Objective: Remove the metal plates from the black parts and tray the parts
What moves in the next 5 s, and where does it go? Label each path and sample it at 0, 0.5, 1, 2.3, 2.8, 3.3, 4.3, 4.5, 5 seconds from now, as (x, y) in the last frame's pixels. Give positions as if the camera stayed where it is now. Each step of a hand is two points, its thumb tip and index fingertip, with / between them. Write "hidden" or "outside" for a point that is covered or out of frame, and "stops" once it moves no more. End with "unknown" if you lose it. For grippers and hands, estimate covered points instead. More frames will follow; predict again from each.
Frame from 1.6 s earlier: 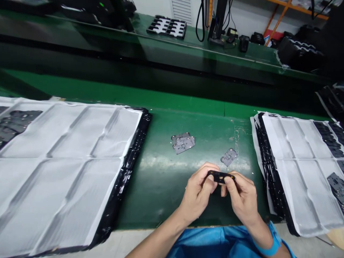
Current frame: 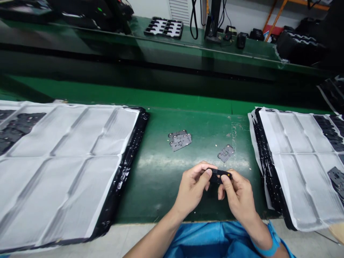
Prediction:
black plastic part with yellow dots: (219, 176) (217, 178) (218, 178) (218, 181) (205, 177) (204, 184) (203, 180) (201, 182) (227, 152)
gray metal plate: hidden hidden hidden hidden hidden hidden hidden (185, 182) (173, 140)
left hand: (213, 170)/(216, 173) (209, 170)/(213, 173) (210, 174)/(213, 177) (209, 177)/(215, 179) (209, 182)/(209, 179) (197, 180)/(204, 179) (195, 174)/(199, 180) (192, 179)/(195, 181) (175, 142)/(177, 141)
right hand: (223, 175)/(220, 185) (223, 179)/(219, 175) (225, 175)/(219, 178) (226, 171)/(221, 180) unknown

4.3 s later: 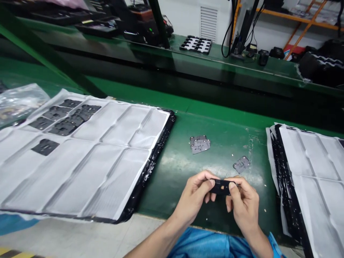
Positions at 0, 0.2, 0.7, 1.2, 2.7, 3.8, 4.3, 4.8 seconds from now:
black plastic part with yellow dots: (222, 187) (219, 188) (243, 163) (243, 176) (237, 184) (236, 183) (235, 185) (236, 187)
gray metal plate: hidden (207, 185) (197, 144) (203, 148) (203, 148) (203, 148) hidden hidden
gray metal plate: (241, 164) (241, 164) (237, 167) (228, 177) hidden hidden hidden hidden
left hand: (215, 180)/(218, 187) (212, 184)/(214, 186) (198, 146)/(198, 145) (233, 181)/(233, 176) (234, 187)/(236, 190) (230, 180)/(232, 192) (229, 176)/(232, 188) (229, 175)/(232, 187)
right hand: (231, 182)/(224, 186) (226, 183)/(219, 185) (240, 171)/(238, 160) (241, 174)/(242, 167) (246, 184)/(236, 179) (244, 184)/(240, 199) (242, 190)/(239, 205) (241, 193)/(238, 208)

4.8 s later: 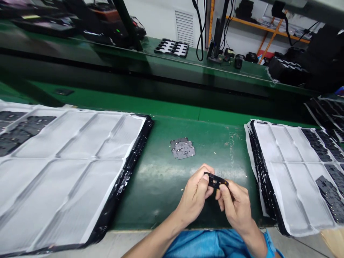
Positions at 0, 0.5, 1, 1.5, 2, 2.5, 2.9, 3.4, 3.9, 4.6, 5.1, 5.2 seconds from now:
left hand: (208, 171)/(212, 183) (208, 174)/(212, 184) (206, 174)/(210, 184) (207, 172)/(212, 183) (207, 172)/(212, 182) (207, 173)/(211, 183) (207, 172)/(211, 183) (206, 174)/(211, 185) (207, 173)/(211, 183) (200, 183)/(205, 184) (211, 179)/(210, 189) (211, 180)/(210, 192)
right hand: (221, 186)/(219, 201) (222, 185)/(219, 199) (220, 187)/(218, 201) (221, 187)/(218, 201) (220, 187)/(218, 201) (219, 187)/(217, 201) (219, 187)/(217, 201) (220, 187)/(217, 200) (219, 187)/(217, 201) (225, 179)/(222, 185) (224, 179)/(218, 175) (224, 178)/(219, 173)

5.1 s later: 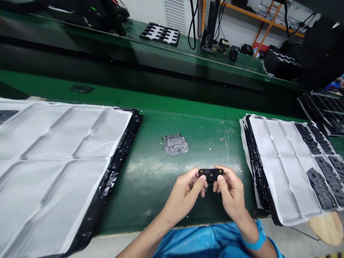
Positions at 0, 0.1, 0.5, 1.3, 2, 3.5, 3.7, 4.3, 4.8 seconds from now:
black plastic part with yellow dots: (211, 175) (211, 176) (211, 182) (208, 193) (214, 195) (206, 192) stops
left hand: (206, 176)/(205, 187) (207, 177)/(205, 190) (207, 183)/(202, 200) (201, 189)/(195, 206) (207, 190)/(207, 200) (199, 186)/(204, 195) (199, 186)/(204, 196) (196, 184)/(200, 198) (199, 187)/(201, 199)
right hand: (220, 175)/(214, 171) (219, 175)/(214, 169) (219, 176)/(213, 178) (216, 186)/(212, 193) (219, 190)/(213, 195) (213, 189)/(209, 191) (214, 190)/(209, 192) (211, 193)/(205, 192) (213, 184)/(208, 193)

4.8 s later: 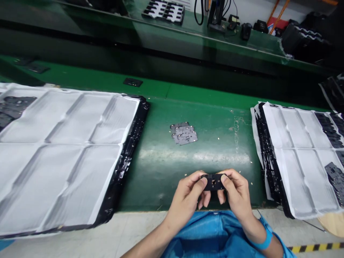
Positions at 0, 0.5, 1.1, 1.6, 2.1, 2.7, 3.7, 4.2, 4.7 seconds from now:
stack of gray metal plates: (183, 133) (183, 133) (183, 133) (186, 134) (183, 132) (224, 154) (328, 160) (321, 159) (325, 161)
left hand: (208, 176)/(210, 187) (207, 175)/(208, 190) (199, 177)/(199, 191) (185, 140)/(182, 133) (187, 143)/(181, 134) (230, 161)/(220, 153) (322, 157)/(330, 160) (308, 160)/(329, 160) (309, 165)/(335, 166)
right hand: (222, 174)/(217, 182) (220, 175)/(214, 182) (213, 174)/(208, 180) (195, 140)/(188, 124) (188, 140)/(183, 132) (219, 161)/(225, 162) (329, 161)/(327, 158) (332, 165)/(331, 156) (320, 170)/outside

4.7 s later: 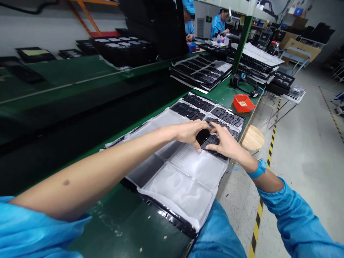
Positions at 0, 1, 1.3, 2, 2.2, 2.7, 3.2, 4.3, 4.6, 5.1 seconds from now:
stack of gray metal plates: (204, 136) (206, 136) (216, 140) (203, 137) (202, 138) (202, 136) (203, 137) (198, 134) stops
left hand: (199, 151)/(212, 133) (201, 138)/(209, 135) (213, 143)/(216, 134) (190, 146)/(206, 136) (190, 147)/(206, 136) (191, 146)/(206, 134) (191, 145)/(207, 134) (189, 142)/(202, 130) (190, 142)/(202, 131) (196, 143)/(204, 130)
right hand: (207, 146)/(207, 122) (210, 148)/(209, 129) (210, 149)/(212, 128) (208, 152)/(206, 130) (210, 153)/(208, 129) (206, 152)/(206, 125) (206, 152)/(208, 127) (198, 145)/(204, 119) (198, 146)/(204, 118) (201, 146)/(205, 119)

